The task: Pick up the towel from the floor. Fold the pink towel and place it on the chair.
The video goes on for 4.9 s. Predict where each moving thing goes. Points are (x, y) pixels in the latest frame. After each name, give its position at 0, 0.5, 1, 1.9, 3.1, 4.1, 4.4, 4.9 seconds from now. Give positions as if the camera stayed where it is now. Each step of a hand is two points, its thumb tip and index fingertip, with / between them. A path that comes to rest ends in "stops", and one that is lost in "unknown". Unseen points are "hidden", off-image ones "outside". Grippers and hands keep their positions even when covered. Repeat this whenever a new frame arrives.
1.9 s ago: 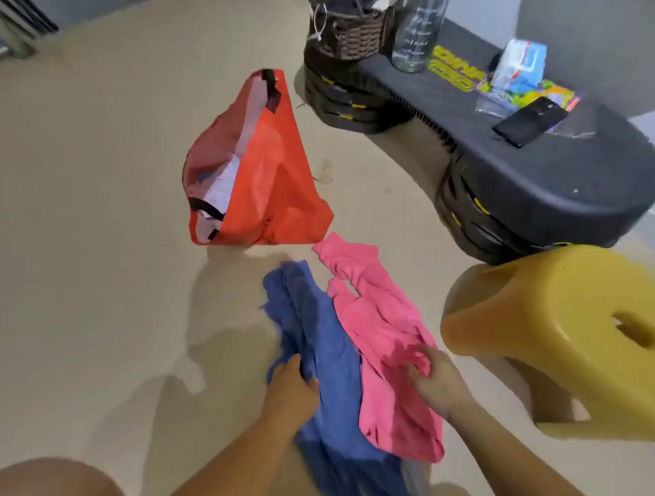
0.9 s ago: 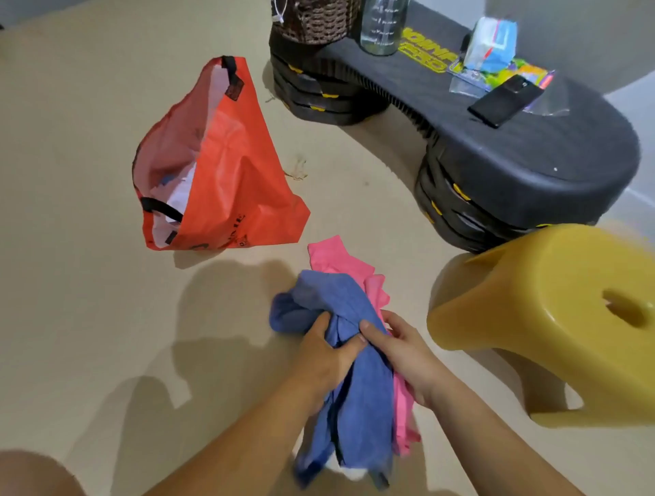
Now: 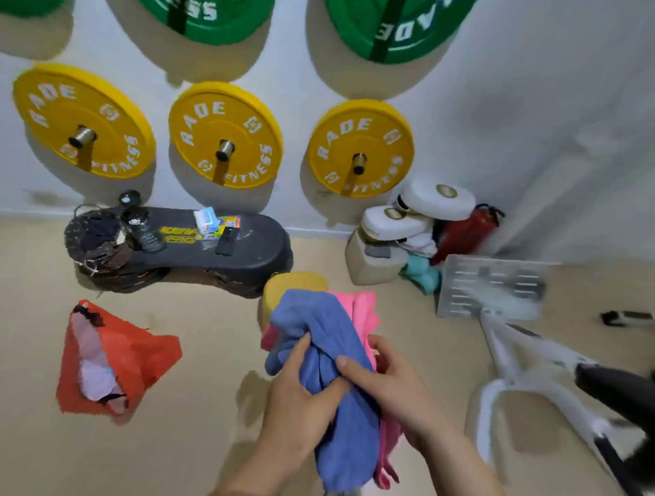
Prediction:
blue towel: (336, 378) hidden hidden outside outside outside stops
pink towel: (365, 327) outside outside outside outside outside outside outside
left hand: (349, 375)/(320, 329) outside outside outside outside outside outside outside
right hand: (338, 366)/(346, 355) outside outside outside outside outside outside outside

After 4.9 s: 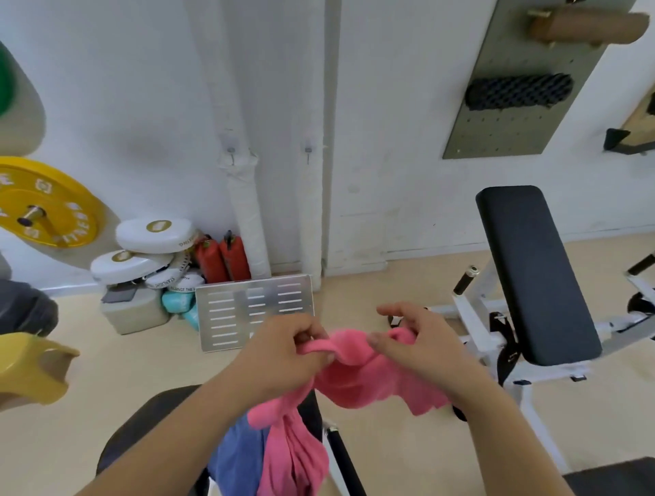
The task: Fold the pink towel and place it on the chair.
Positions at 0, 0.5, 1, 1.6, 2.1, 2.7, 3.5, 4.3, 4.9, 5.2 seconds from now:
pink towel: (356, 373) (350, 407) (343, 355) (338, 408) (202, 370) (13, 410) (44, 388) (107, 349) (149, 319) (151, 331)
left hand: (330, 355)/(327, 352) (322, 390)/(320, 349) (288, 339)/(303, 347) (309, 368)/(322, 369) (161, 361)/(171, 343) (46, 327)/(63, 319) (65, 325)/(67, 312) (98, 355)/(97, 341) (100, 336)/(66, 333) (94, 337)/(68, 322)
right hand: (368, 337)/(375, 313) (354, 345)/(352, 352) (391, 339)/(390, 322) (326, 359)/(320, 336) (234, 311)/(230, 313) (64, 327)/(22, 328) (86, 333)/(22, 332) (108, 260)/(103, 272) (229, 230)/(227, 239) (248, 248)/(245, 256)

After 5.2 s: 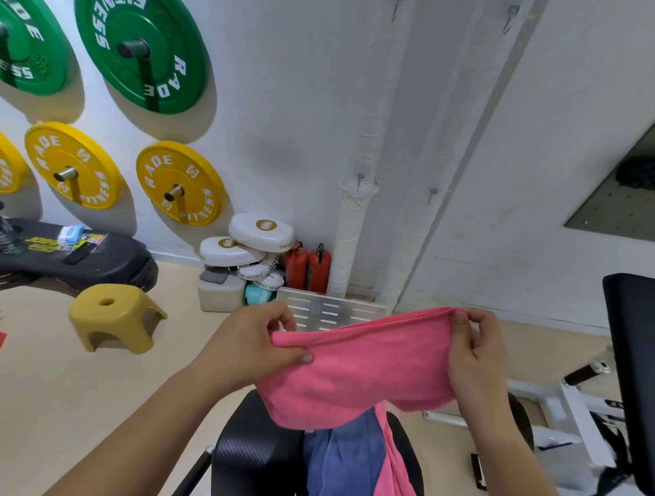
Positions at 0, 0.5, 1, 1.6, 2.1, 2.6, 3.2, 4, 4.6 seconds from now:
pink towel: (360, 366) (363, 371) (347, 376) (336, 380) (324, 408) (347, 361) (325, 354) (252, 435) (259, 437)
left hand: (313, 356)/(292, 335) (308, 371)/(279, 361) (272, 374)/(268, 365) (311, 345)/(320, 338) (335, 369)/(333, 336) (263, 378)/(271, 379) (243, 311)/(250, 301) (179, 457)/(180, 463) (199, 411)/(206, 413)
right hand: (460, 310)/(452, 316) (456, 326)/(448, 332) (435, 328)/(431, 333) (416, 363)/(415, 362) (346, 336)/(344, 347) (425, 287)/(418, 300) (403, 331)/(395, 331) (321, 479)/(325, 476) (322, 414)/(327, 418)

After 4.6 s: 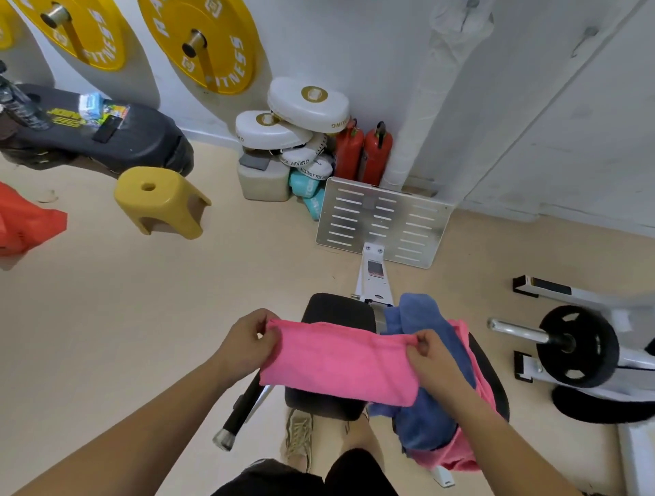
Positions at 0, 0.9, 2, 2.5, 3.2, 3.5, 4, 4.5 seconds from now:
pink towel: (340, 362) (337, 366) (360, 355) (357, 351) (371, 349) (370, 339) (376, 326) (365, 342)
left hand: (271, 330)/(280, 334) (294, 345)/(287, 352) (310, 360)/(325, 345) (308, 361)/(316, 359) (315, 364)/(329, 362) (298, 346)/(312, 319) (375, 329)/(390, 295) (281, 363)/(285, 353)
right hand: (409, 341)/(416, 348) (393, 341)/(393, 340) (402, 333)/(390, 330) (410, 311)/(401, 309) (428, 313)/(411, 312) (429, 304)/(415, 290) (375, 290)/(369, 294) (442, 290)/(432, 299)

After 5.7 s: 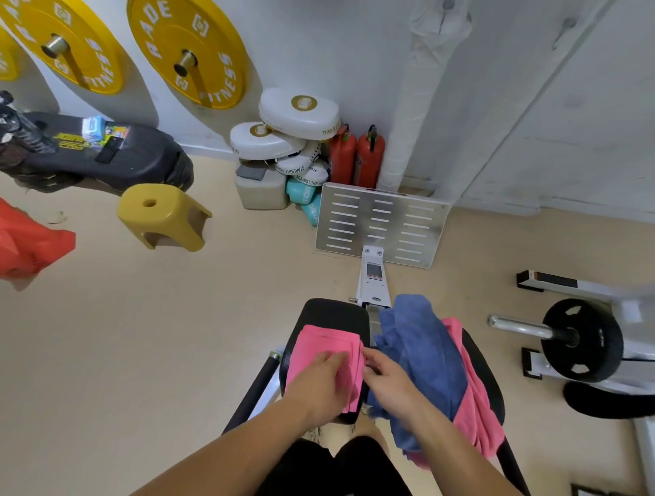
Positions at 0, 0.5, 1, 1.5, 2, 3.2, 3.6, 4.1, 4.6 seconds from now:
blue towel: (422, 358) (423, 368) (425, 363) (430, 369) (433, 426) stops
pink towel: (325, 360) (332, 373) stops
pink towel: (474, 399) (472, 421) (473, 424) (478, 440) (519, 442) outside outside outside outside
left hand: (351, 385)/(347, 372) (416, 416)/(416, 420) (442, 392)/(438, 402) (448, 423)/(453, 427) (518, 472)/(501, 477) outside outside outside outside
right hand: (366, 368)/(353, 349) (484, 410)/(475, 402) (477, 424)/(469, 379) (476, 405)/(490, 420) (529, 427)/(535, 440) outside outside outside outside

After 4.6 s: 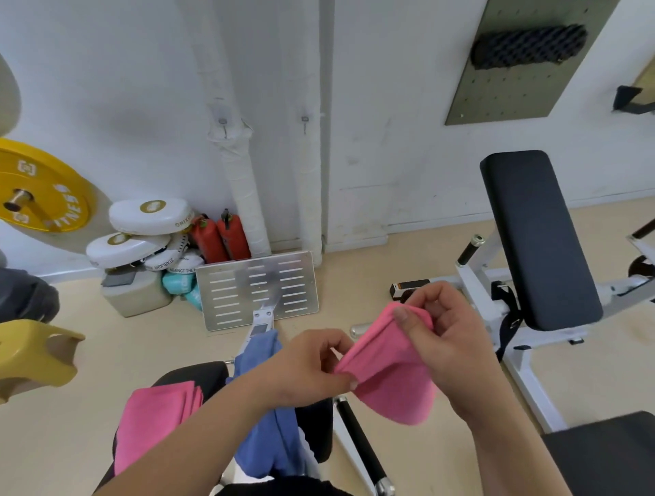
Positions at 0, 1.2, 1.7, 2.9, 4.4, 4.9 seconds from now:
pink towel: (391, 363) (307, 361) (215, 329) (146, 386) (125, 303) (112, 322)
left hand: (356, 382)/(357, 364) (286, 370)/(282, 344) (117, 353)/(91, 354) (158, 331)/(172, 331) (64, 228)/(75, 228) (107, 246)/(121, 247)
right hand: (393, 311)/(404, 313) (337, 313)/(331, 312) (330, 267)/(327, 267) (164, 324)/(145, 322) (223, 321)/(212, 306) (156, 318)/(153, 300)

